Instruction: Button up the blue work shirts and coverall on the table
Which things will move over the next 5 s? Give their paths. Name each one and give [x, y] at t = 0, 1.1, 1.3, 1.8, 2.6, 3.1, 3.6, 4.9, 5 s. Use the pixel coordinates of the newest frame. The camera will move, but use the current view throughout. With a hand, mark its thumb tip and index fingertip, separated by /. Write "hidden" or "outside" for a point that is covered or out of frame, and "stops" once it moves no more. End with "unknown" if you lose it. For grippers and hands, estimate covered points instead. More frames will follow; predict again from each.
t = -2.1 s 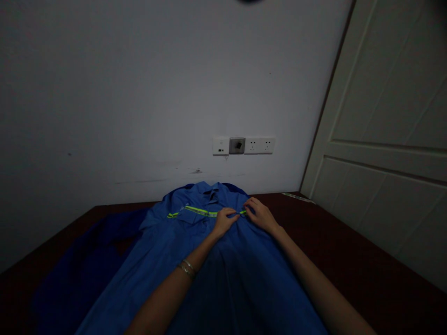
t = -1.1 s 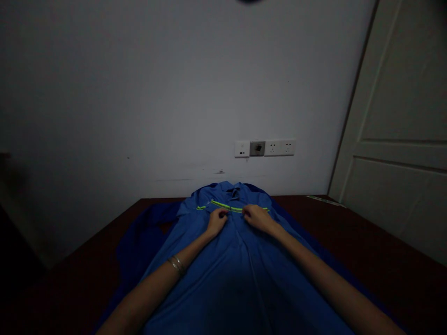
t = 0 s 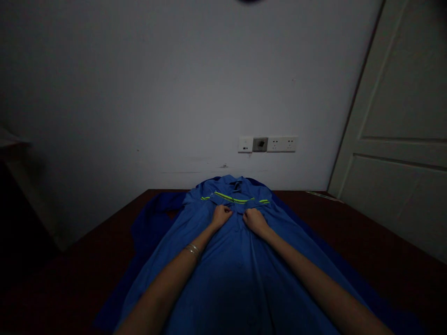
right hand: [245, 214]/[245, 217] [245, 201]/[243, 202] [245, 204]/[242, 205] [243, 208]/[242, 207] [242, 209]/[239, 207] [243, 211]/[239, 208] [244, 212]/[239, 208] [242, 212]/[240, 213] [241, 212]/[240, 213]

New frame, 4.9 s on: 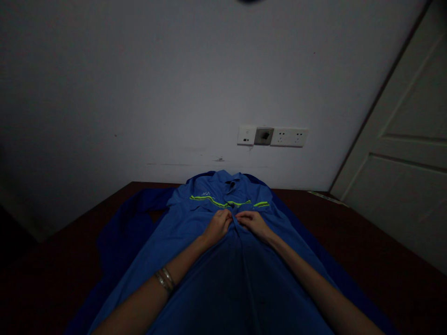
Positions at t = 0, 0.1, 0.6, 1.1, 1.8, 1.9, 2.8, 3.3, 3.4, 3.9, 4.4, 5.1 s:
light blue work shirt with neon stripes: [235, 235] [235, 236] [234, 234] [233, 235] [234, 235] [234, 235] [233, 235] [233, 234] [232, 234] [232, 235] [232, 242] [234, 250]
left hand: [230, 220]/[232, 221] [230, 219]/[232, 221] [230, 220]/[232, 221] [231, 217]/[230, 217] [231, 220]/[230, 221] [231, 220]/[230, 221] [238, 223]/[236, 214] [231, 225]/[235, 216] [231, 225]/[236, 216] [229, 216]/[232, 212] [229, 216]/[229, 219] [226, 252]/[231, 248]
right hand: [237, 219]/[235, 219] [237, 220]/[235, 219] [236, 219]/[234, 219] [236, 220]/[234, 222] [236, 220]/[235, 220] [236, 219]/[235, 220] [239, 214]/[235, 215] [238, 216]/[235, 217] [238, 216]/[235, 218] [236, 208]/[234, 207] [245, 231]/[241, 233] [244, 251]/[245, 253]

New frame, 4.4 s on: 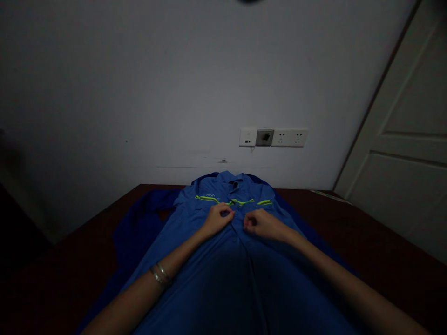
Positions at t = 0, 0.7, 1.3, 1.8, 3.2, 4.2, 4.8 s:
light blue work shirt with neon stripes: [237, 236] [239, 245] [240, 247] [240, 247] [239, 244] stops
left hand: [233, 213]/[234, 215] [231, 246]/[236, 243] [232, 241]/[235, 241] [239, 238]/[243, 236] [238, 238]/[240, 237] [238, 240]/[241, 241] [238, 240]/[238, 238]
right hand: [248, 226]/[245, 229] [249, 245]/[250, 247] [249, 231]/[247, 237] [247, 228]/[241, 227] [247, 232]/[243, 232] [245, 235]/[241, 236] [246, 239]/[243, 234]

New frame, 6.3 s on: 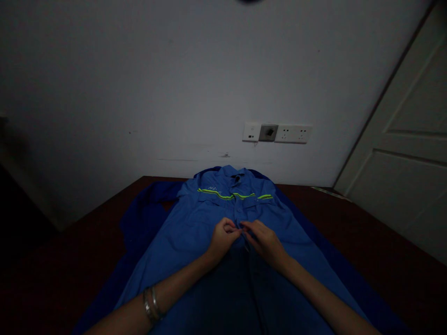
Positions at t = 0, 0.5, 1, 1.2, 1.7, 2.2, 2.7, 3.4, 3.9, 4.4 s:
left hand: [243, 231]/[234, 228] [240, 233]/[234, 225] [240, 233]/[232, 224] [238, 232]/[230, 223] [240, 233]/[231, 226] [240, 231]/[231, 225] [238, 229]/[231, 226] [241, 234]/[244, 229] [240, 233]/[243, 231] [241, 232]/[244, 233]
right hand: [248, 234]/[240, 225] [247, 234]/[238, 226] [249, 233]/[238, 227] [248, 231]/[238, 226] [247, 236]/[237, 229] [247, 235]/[238, 228] [246, 236]/[240, 234] [246, 238]/[244, 237] stops

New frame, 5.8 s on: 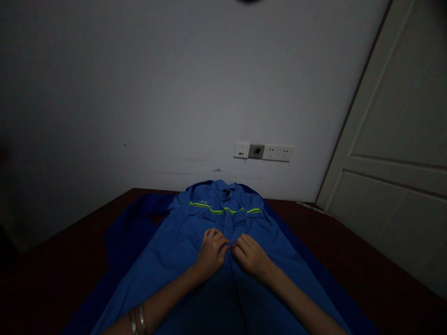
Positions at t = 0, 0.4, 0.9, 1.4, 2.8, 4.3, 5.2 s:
left hand: [228, 245]/[233, 246] [228, 246]/[233, 247] [228, 246]/[231, 248] [228, 242]/[231, 240] [227, 253]/[229, 249] [225, 223]/[228, 225] [231, 233]/[233, 234]
right hand: [234, 250]/[235, 253] [234, 250]/[236, 253] [233, 249]/[235, 253] [234, 244]/[234, 239] [234, 262]/[235, 252] [241, 230]/[237, 227] [236, 230]/[234, 226]

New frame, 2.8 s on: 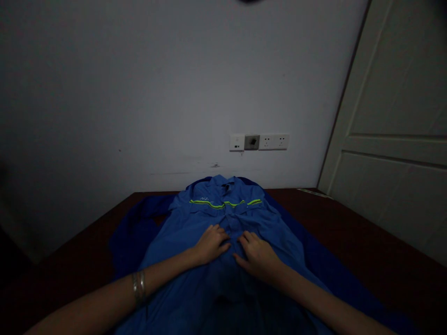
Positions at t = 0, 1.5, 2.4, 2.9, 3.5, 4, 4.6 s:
left hand: [230, 246]/[232, 242] [225, 218]/[228, 219] [232, 226]/[233, 227] [232, 229]/[232, 231] stops
right hand: [238, 254]/[238, 244] [242, 223]/[237, 220] [236, 223]/[235, 220] [235, 223]/[233, 223] [236, 225]/[235, 224] [236, 226]/[235, 226] [242, 227]/[237, 224]

